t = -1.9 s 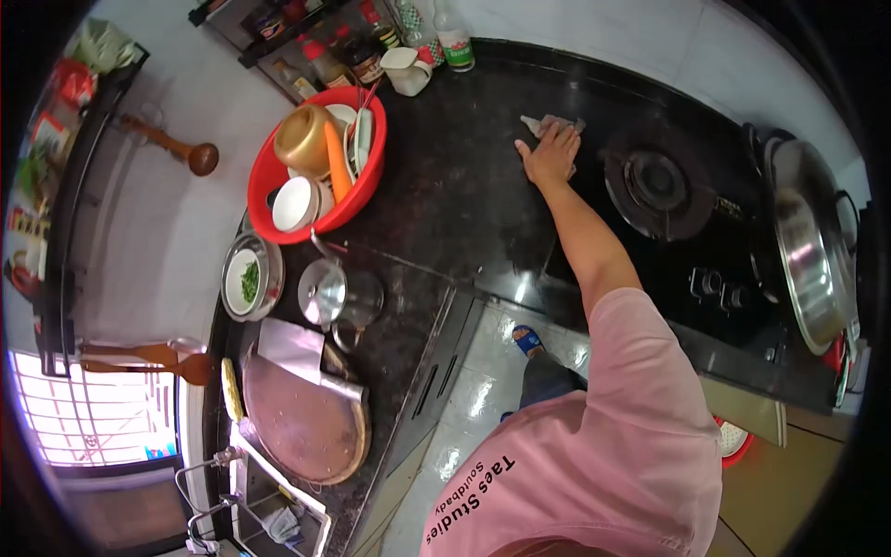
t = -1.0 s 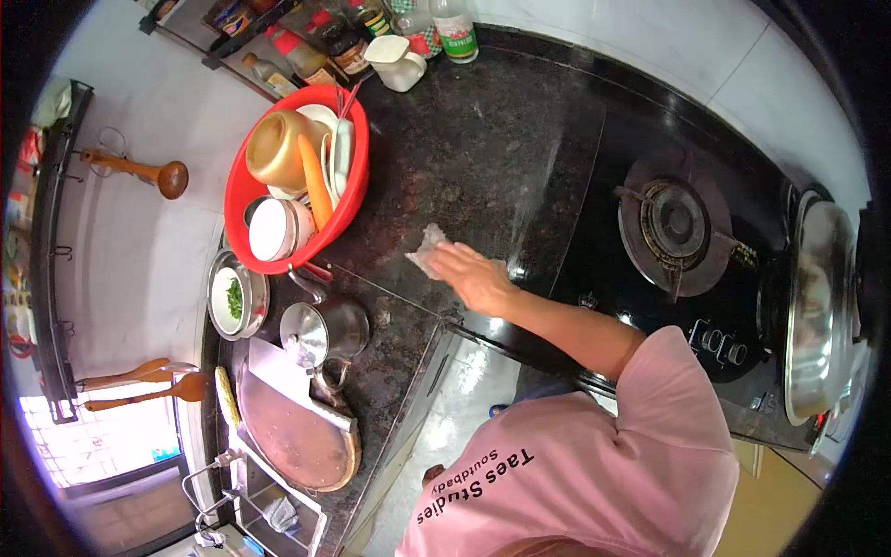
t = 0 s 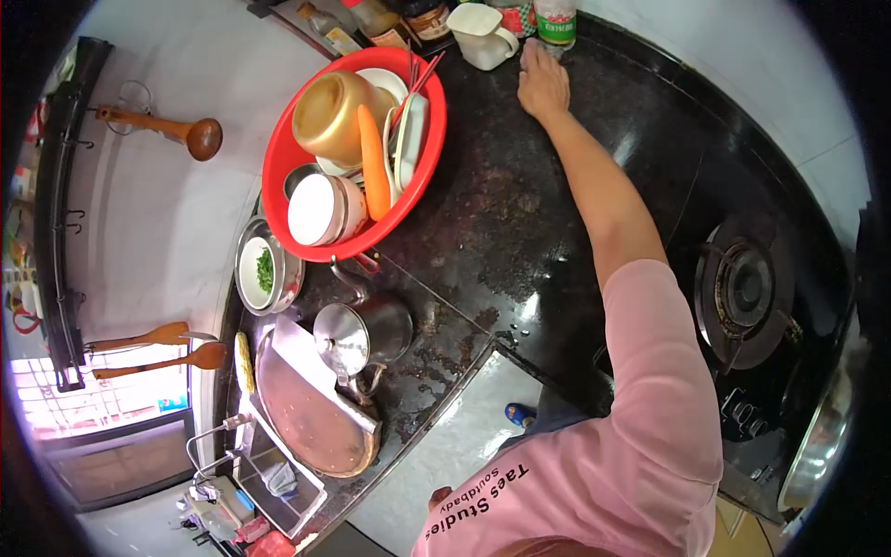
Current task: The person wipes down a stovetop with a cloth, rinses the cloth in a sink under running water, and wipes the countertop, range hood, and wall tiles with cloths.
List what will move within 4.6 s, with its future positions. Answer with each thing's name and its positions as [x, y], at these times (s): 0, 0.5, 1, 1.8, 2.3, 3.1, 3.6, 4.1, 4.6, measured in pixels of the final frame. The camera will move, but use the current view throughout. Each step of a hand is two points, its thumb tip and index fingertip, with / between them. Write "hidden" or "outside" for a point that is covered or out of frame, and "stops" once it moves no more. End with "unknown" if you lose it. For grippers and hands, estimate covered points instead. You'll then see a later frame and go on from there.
grey-pink wiping cloth: [540, 50] [468, 124] [499, 142] [487, 310] [392, 456] [327, 523] [279, 493] [299, 486] [299, 498]
left hand: [453, 484]/[455, 479] [459, 484]/[461, 479] [460, 478]/[462, 473] [456, 464]/[458, 461] [449, 476]/[449, 472] [451, 545]/[453, 541] outside/[375, 556] [295, 549]/[293, 547] [297, 504]/[292, 497]
right hand: [522, 72]/[526, 49] [492, 152]/[467, 147] [523, 163]/[501, 144] [511, 341]/[480, 327] [391, 464]/[364, 457] [312, 530]/[304, 529] [274, 498]/[268, 497] [287, 490]/[286, 485] [283, 505]/[285, 496]

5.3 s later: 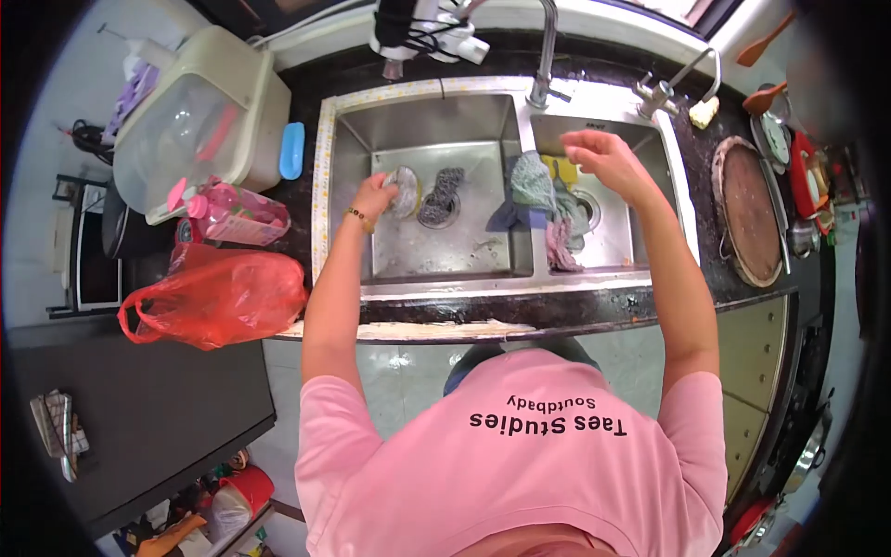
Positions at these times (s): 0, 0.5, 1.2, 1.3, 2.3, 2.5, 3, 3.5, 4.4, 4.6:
round grey and yellow scouring sponge: [402, 192] [392, 119] [405, 176] [391, 181] [260, 167] [230, 166] [216, 169] [398, 211] [747, 315] [762, 334]
left hand: [396, 192]/[399, 183] [377, 118]/[379, 102] [406, 172]/[409, 173] [390, 176]/[397, 181] [222, 201]/[223, 182] [228, 204]/[236, 176] [205, 218]/[203, 188] [402, 234]/[409, 199] [754, 326]/[756, 314] [768, 346]/[773, 335]
right hand: [573, 152]/[566, 141] outside [505, 156]/[497, 147] [484, 162]/[477, 152] [179, 233]/[161, 212] [179, 246]/[162, 213] [175, 255]/[161, 212] [524, 219]/[522, 200] [717, 451]/[720, 443] [702, 476]/[701, 469]

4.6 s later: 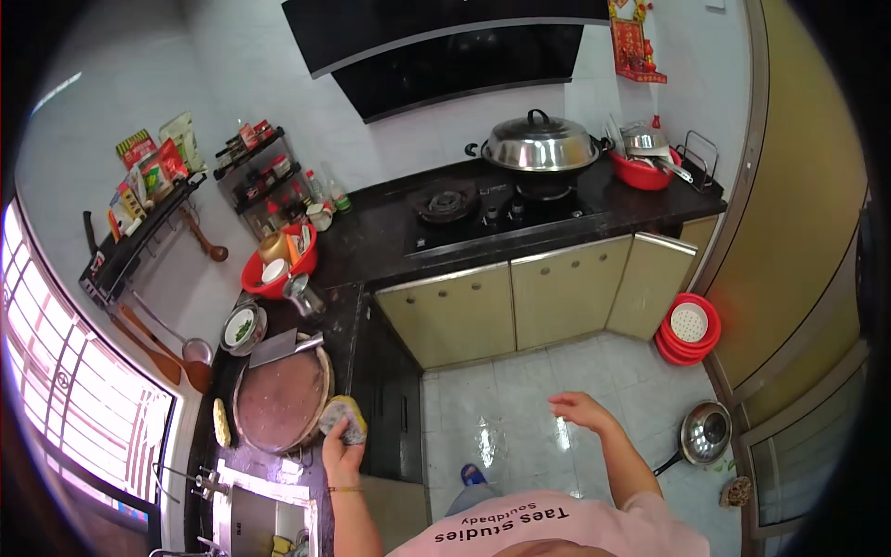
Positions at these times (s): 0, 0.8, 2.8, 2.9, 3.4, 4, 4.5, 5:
round grey and yellow scouring sponge: [344, 419] [439, 232] hidden [473, 36] [562, 63] [546, 55] [516, 57] [484, 62]
left hand: [344, 420]/[336, 410] [438, 231]/[442, 224] [420, 212]/[424, 214] [423, 211]/[426, 212] [406, 239]/[408, 242] [407, 223]/[410, 226] [408, 208]/[411, 209] [380, 253]/[382, 255]
right hand: [552, 410]/[550, 403] [501, 226]/[491, 231] [509, 28]/[516, 23] [464, 48]/[463, 40] [549, 49]/[561, 46] [522, 55]/[535, 51] [457, 75]/[462, 77] [502, 43]/[508, 54]

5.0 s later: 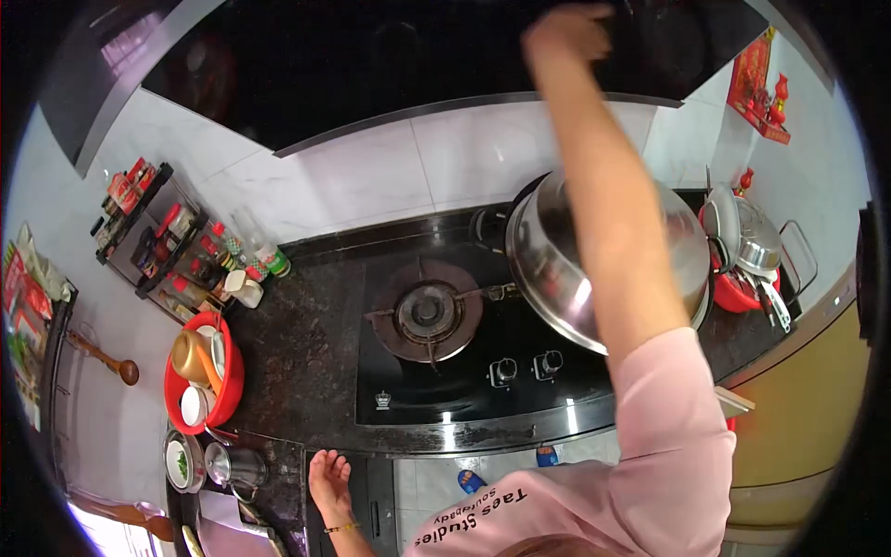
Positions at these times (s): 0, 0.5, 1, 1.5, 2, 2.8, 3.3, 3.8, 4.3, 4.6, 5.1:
round grey and yellow scouring sponge: [543, 40] [459, 45] [275, 28] outside [325, 99] [494, 76] [375, 95] [287, 54] [311, 125] [334, 98] [319, 134]
left hand: [317, 457]/[322, 452] [301, 452]/[305, 449] [323, 439]/[327, 437] [336, 440]/[338, 437] [355, 429]/[346, 426] [356, 427]/[347, 423] [358, 426]/[347, 422] [353, 427]/[344, 423] [322, 431]/[311, 423] [325, 429]/[316, 421] [326, 427]/[322, 423]
right hand: [604, 9]/[606, 37] outside [249, 63]/[240, 41] outside [333, 130]/[297, 119] [494, 111]/[464, 87] [383, 130]/[353, 103] [279, 98]/[245, 80] [323, 152]/[290, 139] [342, 131]/[308, 116] [336, 153]/[304, 150]

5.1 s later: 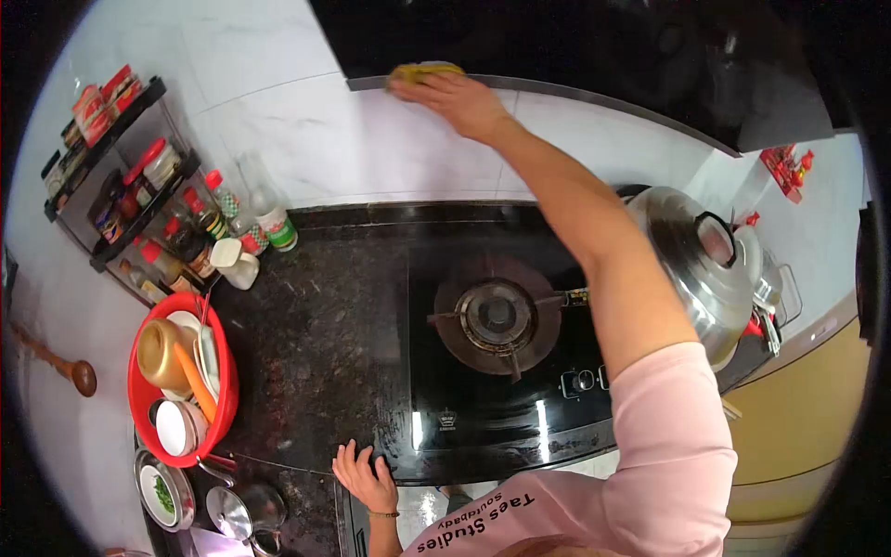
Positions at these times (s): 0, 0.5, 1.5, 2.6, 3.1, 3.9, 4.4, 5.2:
round grey and yellow scouring sponge: [426, 74] [682, 101] hidden [654, 144] [623, 116] [337, 104] [311, 143] [379, 173]
left hand: [379, 457]/[369, 452] [380, 455]/[369, 451] [396, 457]/[381, 449] [386, 459]/[373, 450] [383, 458]/[372, 450] [386, 461]/[371, 455] [384, 460]/[369, 453] [367, 455]/[350, 446]
right hand: [439, 105]/[400, 88] [672, 123]/[663, 92] [725, 133]/[736, 133] [652, 142]/[661, 136] [618, 113]/[627, 106] [340, 95]/[335, 93] [321, 141]/[311, 131] [379, 167]/[375, 165]

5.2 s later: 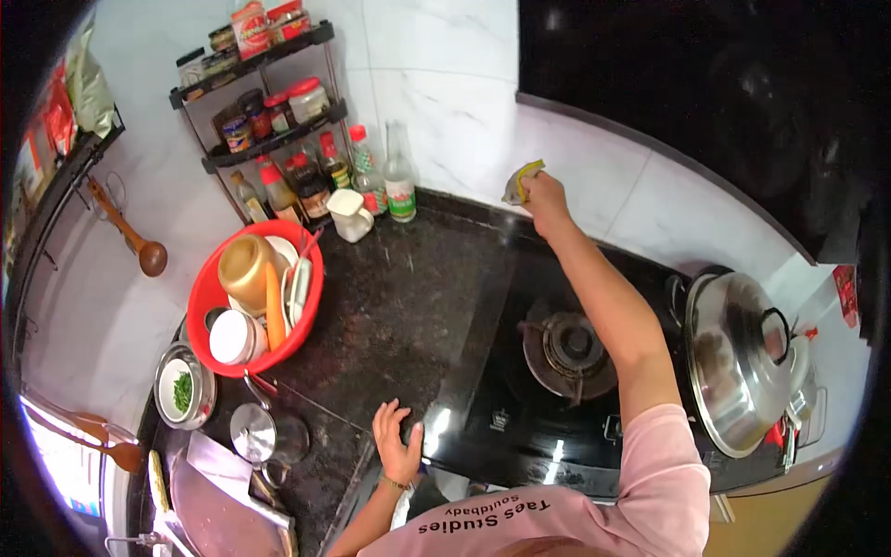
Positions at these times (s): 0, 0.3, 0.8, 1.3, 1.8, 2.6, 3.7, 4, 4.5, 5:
round grey and yellow scouring sponge: [522, 182] [476, 34] outside outside outside hidden [442, 196] [412, 268] [358, 408] outside
left hand: [418, 426]/[406, 412] [372, 388]/[361, 375] [384, 382]/[379, 362] stops
right hand: [524, 177]/[520, 175] [468, 60]/[474, 33] [453, 12]/outside [399, 21]/outside outside unknown

